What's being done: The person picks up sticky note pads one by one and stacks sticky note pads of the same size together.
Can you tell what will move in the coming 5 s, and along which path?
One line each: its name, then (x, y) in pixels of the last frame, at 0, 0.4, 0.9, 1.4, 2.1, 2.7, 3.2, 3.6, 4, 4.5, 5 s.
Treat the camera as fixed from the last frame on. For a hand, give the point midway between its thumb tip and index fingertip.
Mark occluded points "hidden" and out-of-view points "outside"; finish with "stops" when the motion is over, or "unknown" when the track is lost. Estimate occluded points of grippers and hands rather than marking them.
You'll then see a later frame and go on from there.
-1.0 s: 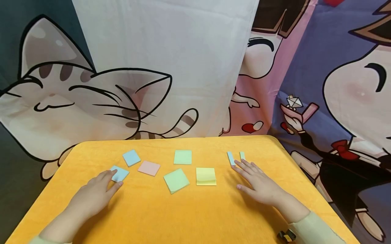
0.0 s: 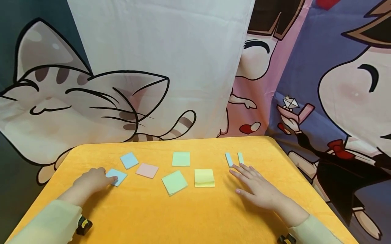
light blue sticky note pad: (116, 178) (116, 176) (117, 175) (115, 174) (122, 178) (138, 199) stops
left hand: (109, 176) (111, 179) (109, 175) (106, 169) (116, 170) (134, 192) (132, 192) (132, 192) (131, 192) (122, 188) (124, 189)

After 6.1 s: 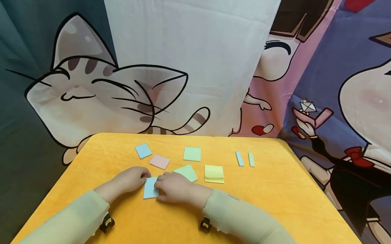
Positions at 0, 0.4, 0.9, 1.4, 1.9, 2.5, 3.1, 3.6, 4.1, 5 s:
left hand: (146, 180) (148, 180) (147, 179) (148, 180) (150, 180) (150, 180) (150, 180) (150, 181) (150, 178) (140, 146)

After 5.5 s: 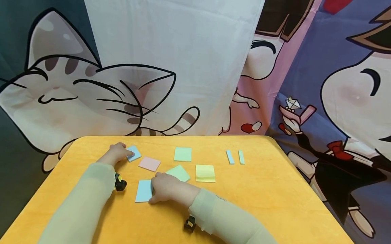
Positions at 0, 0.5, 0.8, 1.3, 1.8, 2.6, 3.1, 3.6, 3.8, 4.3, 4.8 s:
light blue sticky note pad: (133, 153) (133, 153) (133, 152) (133, 153) (132, 153) (126, 160) (121, 173) (122, 188) stops
left hand: (127, 151) (128, 154) (128, 153) (125, 151) (124, 149) (120, 156) (116, 169) (118, 184) (116, 186) (115, 185) (117, 182)

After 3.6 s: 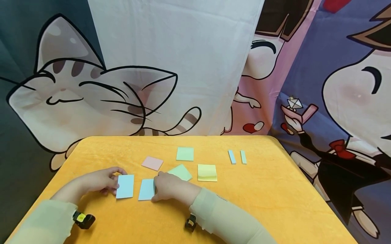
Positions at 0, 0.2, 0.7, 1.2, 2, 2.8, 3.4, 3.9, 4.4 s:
left hand: (121, 183) (120, 184) (119, 183) (121, 180) (125, 196) (124, 193) (124, 194) (126, 189) (123, 181)

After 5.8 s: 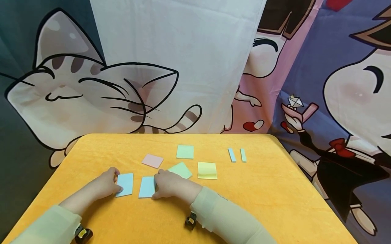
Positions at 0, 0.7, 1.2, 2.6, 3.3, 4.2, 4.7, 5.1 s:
light blue sticky note pad: (125, 185) (126, 184) (131, 180) (144, 186) stops
left hand: (119, 183) (118, 179) (124, 175) (137, 182) (139, 183) stops

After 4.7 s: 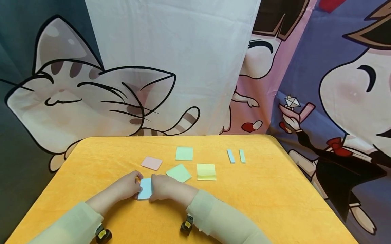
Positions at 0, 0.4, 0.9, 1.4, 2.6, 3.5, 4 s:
left hand: (140, 185) (140, 185) (141, 182) (141, 170) (145, 162) (144, 159) (142, 154)

